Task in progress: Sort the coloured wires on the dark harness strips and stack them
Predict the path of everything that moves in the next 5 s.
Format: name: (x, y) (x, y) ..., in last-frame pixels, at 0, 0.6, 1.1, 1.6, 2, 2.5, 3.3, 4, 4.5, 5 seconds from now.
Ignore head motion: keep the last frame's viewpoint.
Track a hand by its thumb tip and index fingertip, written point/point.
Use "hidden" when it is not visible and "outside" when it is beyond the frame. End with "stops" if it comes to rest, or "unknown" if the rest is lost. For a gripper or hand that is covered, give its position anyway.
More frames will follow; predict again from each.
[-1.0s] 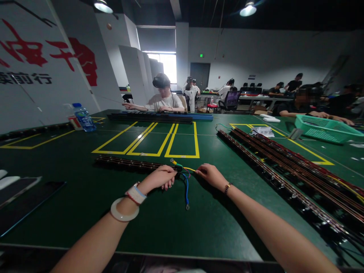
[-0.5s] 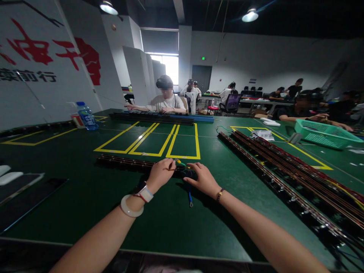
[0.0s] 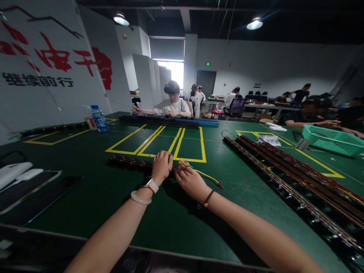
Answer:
short dark harness strip with yellow, green and blue wires: (147, 165) (149, 165) (172, 143) (175, 138) stops
long dark harness strip with red, green and blue wires: (280, 170) (280, 170) (280, 170) (280, 170) (280, 170) (283, 165) (296, 162) (259, 126) (155, 152) (144, 157)
left hand: (172, 157)/(172, 157) (172, 157)/(171, 153) (173, 158)/(174, 149) (174, 160)/(177, 152) (174, 159)/(176, 152) (175, 160)/(177, 153) (176, 160)/(176, 154) (180, 162)/(184, 157) (176, 168)/(179, 158) (172, 162)/(173, 153)
right hand: (179, 180)/(175, 174) (182, 173)/(186, 167) (196, 143)/(197, 138) (197, 139)/(197, 137) (230, 139)/(233, 134) (285, 175)/(295, 176) (294, 165)/(304, 163) (254, 130)/(264, 126) (166, 151)/(168, 150) (164, 160)/(160, 157)

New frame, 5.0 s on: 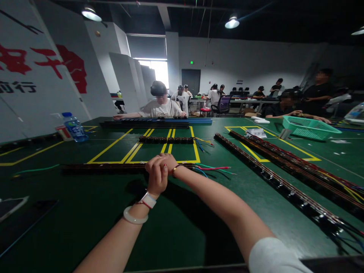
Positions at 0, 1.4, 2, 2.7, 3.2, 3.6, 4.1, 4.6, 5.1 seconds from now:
left hand: (165, 168)/(165, 158) outside outside outside (246, 244)/(242, 238) (198, 180)/(197, 194) (195, 177)/(200, 180) stops
right hand: (156, 166)/(151, 164) (192, 186)/(195, 176) (191, 185)/(195, 177) (192, 173)/(193, 178) (192, 194)/(192, 177) (195, 188)/(193, 179) (197, 184)/(193, 181) (196, 182)/(195, 181) (202, 179)/(206, 183)

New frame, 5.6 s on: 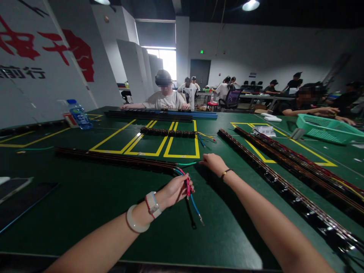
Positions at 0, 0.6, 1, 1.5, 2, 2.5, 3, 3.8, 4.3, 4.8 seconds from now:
left hand: (190, 175)/(190, 179) (188, 174)/(194, 176) (189, 178)/(191, 179) (188, 176)/(191, 179) (187, 174)/(191, 179) (187, 176)/(189, 180) (187, 179)/(183, 185) (186, 177)/(190, 177) (188, 178)/(193, 176) (188, 176)/(193, 176)
right hand: (200, 163)/(205, 163) (194, 184)/(187, 177) (185, 154)/(186, 163) (163, 156)/(168, 158) (201, 168)/(202, 165) (201, 171)/(203, 171) (202, 171)/(203, 171) (184, 183)/(187, 152) (207, 154)/(193, 171) (201, 178)/(200, 170)

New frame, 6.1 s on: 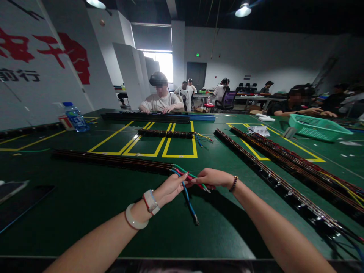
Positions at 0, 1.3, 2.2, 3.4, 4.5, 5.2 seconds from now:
left hand: (191, 174)/(191, 177) (189, 177)/(190, 176) (187, 175)/(190, 176) (187, 176)/(185, 182) (188, 176)/(190, 174) (188, 175)/(190, 176)
right hand: (191, 182)/(201, 188) (196, 182)/(190, 175) (168, 154)/(172, 155) (203, 169)/(204, 169) (196, 163)/(189, 169) (202, 180)/(203, 177)

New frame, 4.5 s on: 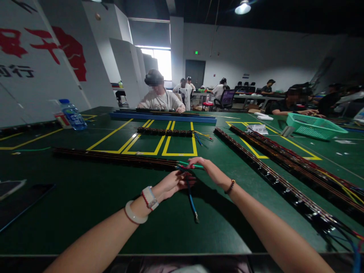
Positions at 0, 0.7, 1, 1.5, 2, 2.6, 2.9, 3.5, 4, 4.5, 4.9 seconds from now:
right hand: (197, 161)/(190, 167) (202, 178)/(203, 175) (200, 181)/(203, 181) (192, 180)/(199, 185) (197, 172)/(203, 178) (196, 156)/(201, 155) (198, 160)/(201, 159) (198, 173)/(192, 171) (174, 153)/(176, 156) (190, 157)/(189, 155) (199, 166)/(197, 165)

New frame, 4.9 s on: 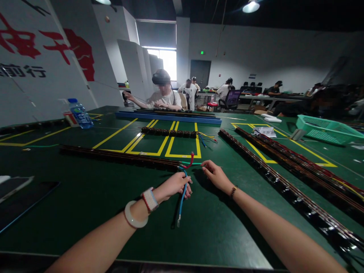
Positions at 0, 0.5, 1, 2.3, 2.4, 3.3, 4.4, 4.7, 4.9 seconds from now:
left hand: (193, 177)/(191, 182) (193, 175)/(189, 185) (193, 177)/(189, 183) (192, 174)/(192, 179) (192, 174)/(191, 179) (194, 174)/(196, 176) (192, 175)/(192, 178) (193, 174)/(194, 176) (192, 174)/(195, 177)
right hand: (203, 169)/(202, 168) (202, 172)/(198, 169) (200, 174)/(187, 164) (198, 184)/(204, 187) (197, 187)/(203, 188) (200, 177)/(205, 182) (203, 161)/(206, 160) (202, 183)/(195, 176) (200, 185)/(193, 180)

